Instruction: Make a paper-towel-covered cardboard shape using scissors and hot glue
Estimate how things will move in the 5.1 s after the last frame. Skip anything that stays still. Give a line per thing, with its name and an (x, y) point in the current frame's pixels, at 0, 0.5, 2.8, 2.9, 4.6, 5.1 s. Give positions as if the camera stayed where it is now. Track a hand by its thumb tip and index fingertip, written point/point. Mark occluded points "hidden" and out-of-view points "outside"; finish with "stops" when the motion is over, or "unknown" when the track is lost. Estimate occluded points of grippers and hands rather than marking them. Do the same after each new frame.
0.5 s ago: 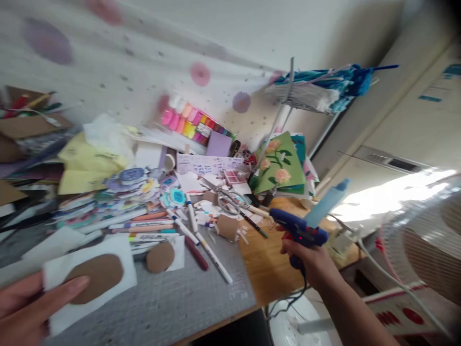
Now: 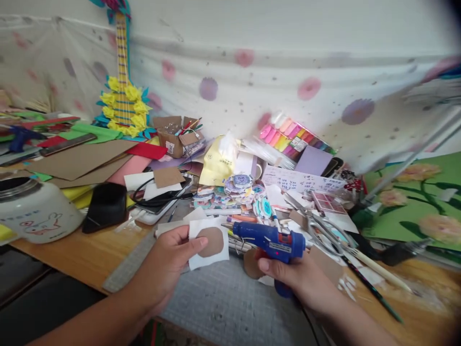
brown cardboard oval on white paper towel: (210, 242) hidden (213, 251) (213, 251) hidden hidden
blue hot glue gun: (272, 244) (267, 261) (273, 261) (274, 262) outside outside
right hand: (260, 262)/(261, 265) (255, 284)/(259, 285) (264, 276)/(266, 284) (265, 276)/(267, 285) (413, 312)/(410, 312) (445, 330)/(442, 322)

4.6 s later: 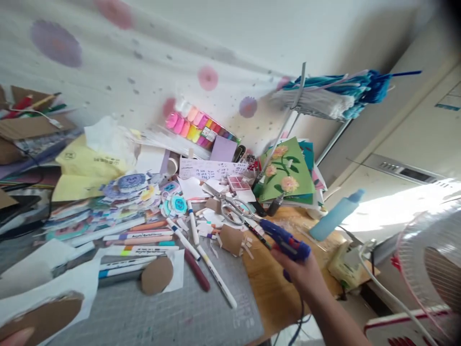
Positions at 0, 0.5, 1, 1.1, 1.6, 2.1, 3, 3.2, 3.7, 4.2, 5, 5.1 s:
brown cardboard oval on white paper towel: hidden hidden (58, 344) outside (39, 336) (25, 338) outside outside outside (68, 333) outside outside
blue hot glue gun: (286, 242) (299, 243) (260, 258) (240, 266) stops
right hand: (272, 250)/(272, 250) (289, 248)/(289, 244) (254, 263)/(252, 242) (172, 295)/(158, 273) (107, 297)/(78, 315) outside (76, 327)/(90, 331) (87, 298)/(82, 324) (86, 314)/(95, 325) (90, 306)/(101, 310) (82, 320)/(38, 330) (78, 339)/(23, 338)

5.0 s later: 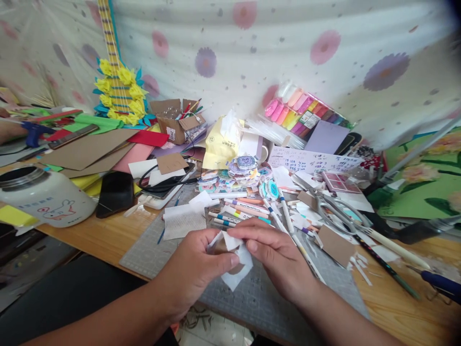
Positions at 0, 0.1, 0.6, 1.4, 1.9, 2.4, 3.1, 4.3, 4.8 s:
left hand: (242, 256)/(240, 255) (242, 257)/(240, 256) (238, 257)/(232, 258) (239, 261)/(224, 266) (238, 255)/(224, 261) (241, 246)/(232, 254) (244, 251)/(233, 253) (235, 242)/(229, 248) (234, 233)/(225, 243)
right hand: (246, 242)/(230, 234) (245, 253)/(225, 235) (255, 228)/(239, 232) (232, 246)/(237, 251) (231, 244)/(240, 253) (233, 240)/(242, 248) (234, 242)/(246, 252) (240, 253)/(238, 250) (243, 241)/(228, 230)

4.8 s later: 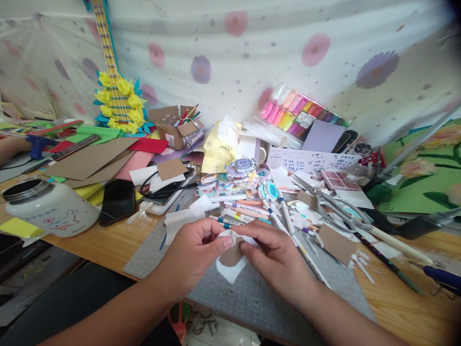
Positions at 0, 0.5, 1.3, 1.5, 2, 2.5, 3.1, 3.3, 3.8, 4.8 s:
brown cardboard oval on white paper towel: (231, 255) (226, 251) (234, 255) (236, 259) (238, 257) (240, 258) (236, 254) (237, 251) (230, 248) (223, 242)
left hand: (234, 236)/(225, 246) (229, 232)/(225, 242) (234, 242)/(229, 253) (238, 243)/(231, 254) (238, 240)/(231, 255) (239, 241)/(237, 252) (233, 232)/(227, 248) (236, 234)/(234, 247) (227, 230)/(227, 247) unknown
right hand: (243, 243)/(228, 234) (240, 257)/(229, 230) (238, 239)/(243, 249) (239, 238)/(242, 248) (239, 234)/(241, 246) (240, 245)/(241, 243) (239, 238)/(240, 237) (241, 236)/(243, 239) (242, 246)/(230, 226) outside

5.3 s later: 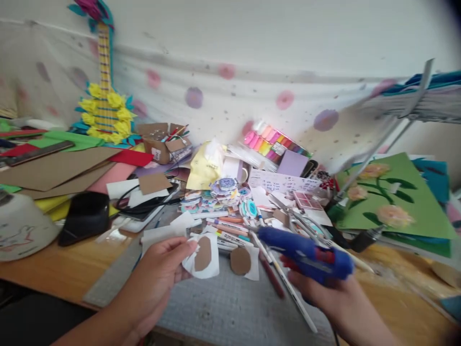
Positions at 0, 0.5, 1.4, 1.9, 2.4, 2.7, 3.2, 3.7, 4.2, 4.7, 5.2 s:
brown cardboard oval on white paper towel: (202, 255) (199, 253) (200, 254) (198, 251) (195, 247) (198, 252) (197, 250) (195, 248) (196, 251) (194, 245) (194, 242)
blue hot glue gun: (304, 255) (253, 257) (257, 257) (258, 258) (258, 261) (257, 259) (256, 257) (259, 261) (259, 258) (257, 264) (254, 268)
left hand: (202, 240)/(201, 250) (198, 236)/(195, 252) (197, 239)/(193, 258) (196, 237)/(192, 254) (194, 234)/(194, 247) (196, 237)/(190, 256) (194, 235)/(192, 252) (194, 232)/(195, 242) (196, 234)/(196, 243) (193, 231)/(191, 244) (193, 230)/(193, 240)
right hand: (293, 269)/(289, 259) (246, 263)/(244, 268) (249, 259)/(250, 269) (249, 262)/(248, 269) (250, 264)/(251, 272) (248, 264)/(248, 270) (251, 260)/(249, 267) (252, 267)/(246, 269) (251, 261)/(250, 268) (250, 273)/(250, 275) (253, 276)/(250, 278)

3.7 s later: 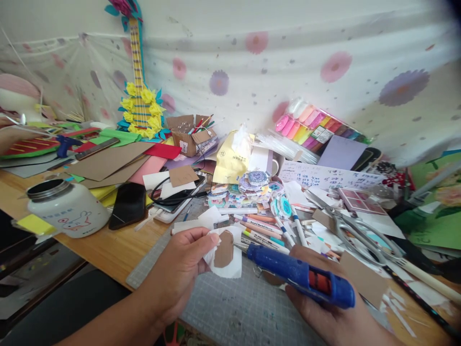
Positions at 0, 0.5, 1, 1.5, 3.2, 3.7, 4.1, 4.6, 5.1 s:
brown cardboard oval on white paper towel: (224, 250) (225, 254) (223, 247) (222, 243) hidden hidden hidden (240, 306) (238, 297)
blue hot glue gun: (301, 275) (302, 273) (299, 279) (295, 283) hidden hidden hidden (238, 222) (240, 218)
long translucent glue stick: hidden hidden hidden hidden hidden hidden (409, 42) (329, 161) (438, 182)
right hand: (293, 283)/(287, 286) (293, 276)/(293, 286) (292, 290)/(293, 295) (295, 294)/(293, 299) (306, 154)/(306, 151) (302, 151)/(304, 146) (360, 85)/(356, 88) (301, 190)/(303, 197) (358, 193)/(350, 193)

